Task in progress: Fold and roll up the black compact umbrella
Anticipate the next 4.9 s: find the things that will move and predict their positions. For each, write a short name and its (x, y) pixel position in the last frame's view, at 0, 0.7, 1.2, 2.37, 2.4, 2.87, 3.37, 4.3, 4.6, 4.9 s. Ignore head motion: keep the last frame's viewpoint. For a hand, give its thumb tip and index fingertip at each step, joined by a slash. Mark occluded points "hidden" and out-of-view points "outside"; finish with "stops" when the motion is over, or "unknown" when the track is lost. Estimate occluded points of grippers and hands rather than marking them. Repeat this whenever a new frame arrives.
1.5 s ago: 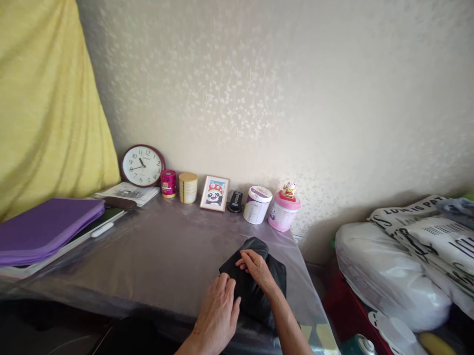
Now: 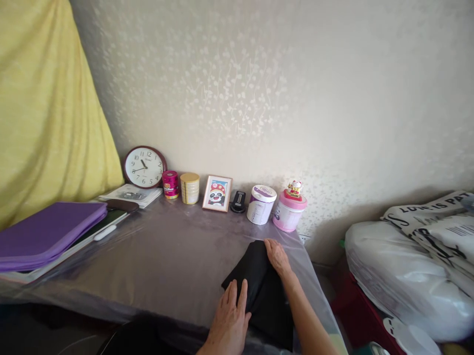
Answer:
left hand: (243, 313)/(245, 283) (232, 326)/(243, 283) (233, 328)/(242, 284) (237, 323)/(237, 287) (237, 323)/(236, 288) (242, 299)/(246, 293) (242, 308)/(249, 282) (242, 310)/(243, 278) (232, 321)/(240, 278) (232, 319)/(239, 277)
right hand: (267, 243)/(262, 242) (293, 284)/(291, 283) (276, 260)/(272, 255) (247, 251)/(251, 243) (247, 251)/(250, 244) (244, 259)/(237, 256) (246, 272)/(237, 268) (284, 251)/(279, 252) unknown

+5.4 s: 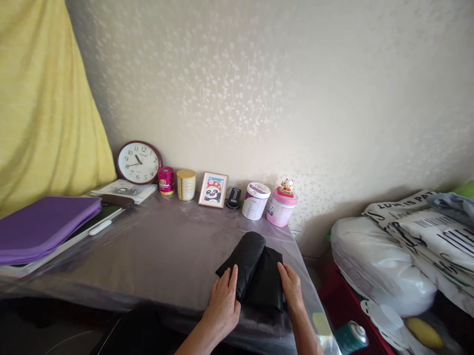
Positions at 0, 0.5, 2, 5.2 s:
left hand: (230, 304)/(235, 267) (229, 305)/(235, 267) (232, 301)/(244, 271) (230, 295)/(226, 262)
right hand: (277, 263)/(274, 269) (269, 248)/(265, 248) (238, 254)/(232, 252) unknown

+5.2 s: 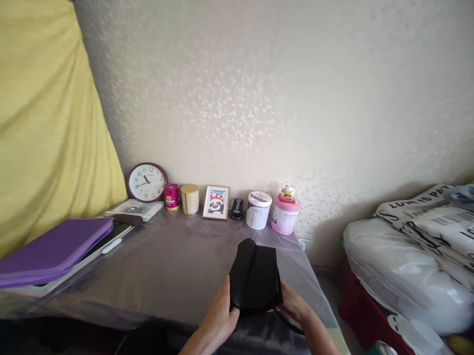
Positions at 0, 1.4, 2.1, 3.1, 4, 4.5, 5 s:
left hand: (233, 309)/(229, 275) (230, 313)/(232, 287) (237, 307)/(242, 281) (231, 306)/(240, 279) (226, 320)/(234, 275) (224, 321)/(233, 279) (224, 317)/(231, 289)

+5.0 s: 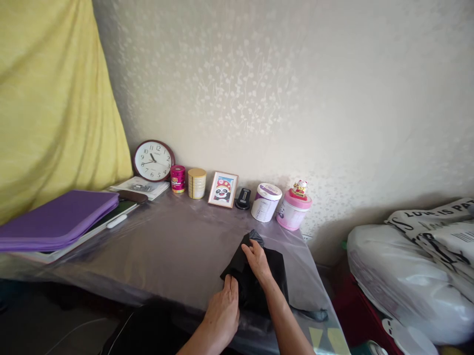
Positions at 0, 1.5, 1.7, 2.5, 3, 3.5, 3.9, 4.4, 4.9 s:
left hand: (228, 306)/(236, 279) (239, 295)/(247, 278) (237, 296)/(244, 274) (236, 301)/(240, 272) (230, 311)/(240, 271) (230, 309)/(241, 270) (226, 314)/(240, 271) (230, 317)/(239, 282) (232, 308)/(233, 278)
right hand: (243, 245)/(245, 239) (235, 258)/(228, 259) (235, 261)/(227, 261) (243, 238)/(240, 248) (277, 242)/(274, 241) (281, 272)/(279, 275) (272, 259)/(267, 261) (246, 244)/(246, 241) (242, 247)/(244, 242)

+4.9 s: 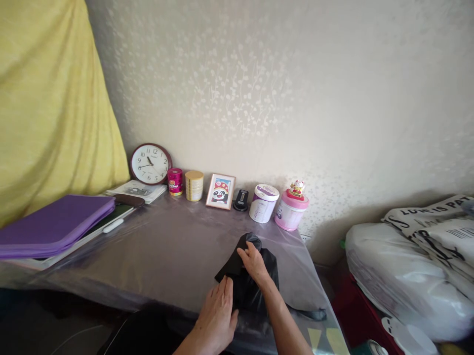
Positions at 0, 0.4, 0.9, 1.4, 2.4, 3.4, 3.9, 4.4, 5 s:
black compact umbrella: (250, 274) (250, 275) (251, 272) (250, 275) (253, 273) (273, 276) (260, 271) (262, 279) (261, 282)
left hand: (230, 310)/(231, 280) (240, 288)/(243, 281) (237, 295)/(244, 274) (237, 296)/(245, 269) (227, 310)/(239, 270) (242, 295)/(241, 262) (240, 301)/(239, 269) (236, 314)/(234, 275) (235, 314)/(235, 276)
right hand: (239, 249)/(241, 243) (235, 251)/(230, 254) (241, 261)/(233, 259) (247, 238)/(242, 237) (249, 257)/(243, 250) unknown

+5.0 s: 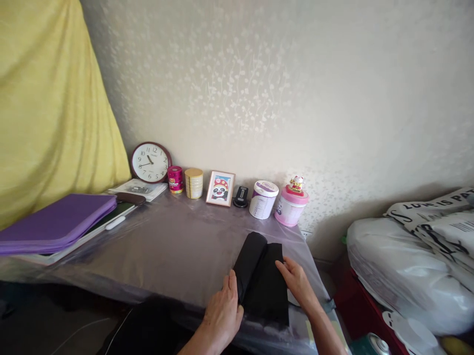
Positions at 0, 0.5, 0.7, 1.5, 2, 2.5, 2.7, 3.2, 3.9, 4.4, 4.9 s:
black compact umbrella: (259, 276) (256, 274) (256, 273) (254, 273) (255, 274) (254, 275) (254, 276) (253, 274) (250, 273) stops
left hand: (233, 306)/(234, 271) (231, 307)/(232, 274) (231, 307)/(231, 275) (236, 298)/(246, 273) (234, 300)/(242, 271) (234, 304)/(239, 269) (233, 305)/(238, 269) (227, 307)/(237, 268) (224, 310)/(236, 271) (226, 306)/(231, 278) (229, 301)/(231, 279)
right hand: (275, 260)/(275, 266) (247, 241)/(248, 239) (244, 244)/(245, 240) (237, 255)/(232, 253) (242, 248)/(236, 249) (258, 234)/(254, 233) (280, 247)/(276, 247) (280, 268)/(278, 270) (251, 242)/(249, 245) (240, 246)/(240, 242) (237, 248)/(232, 254)

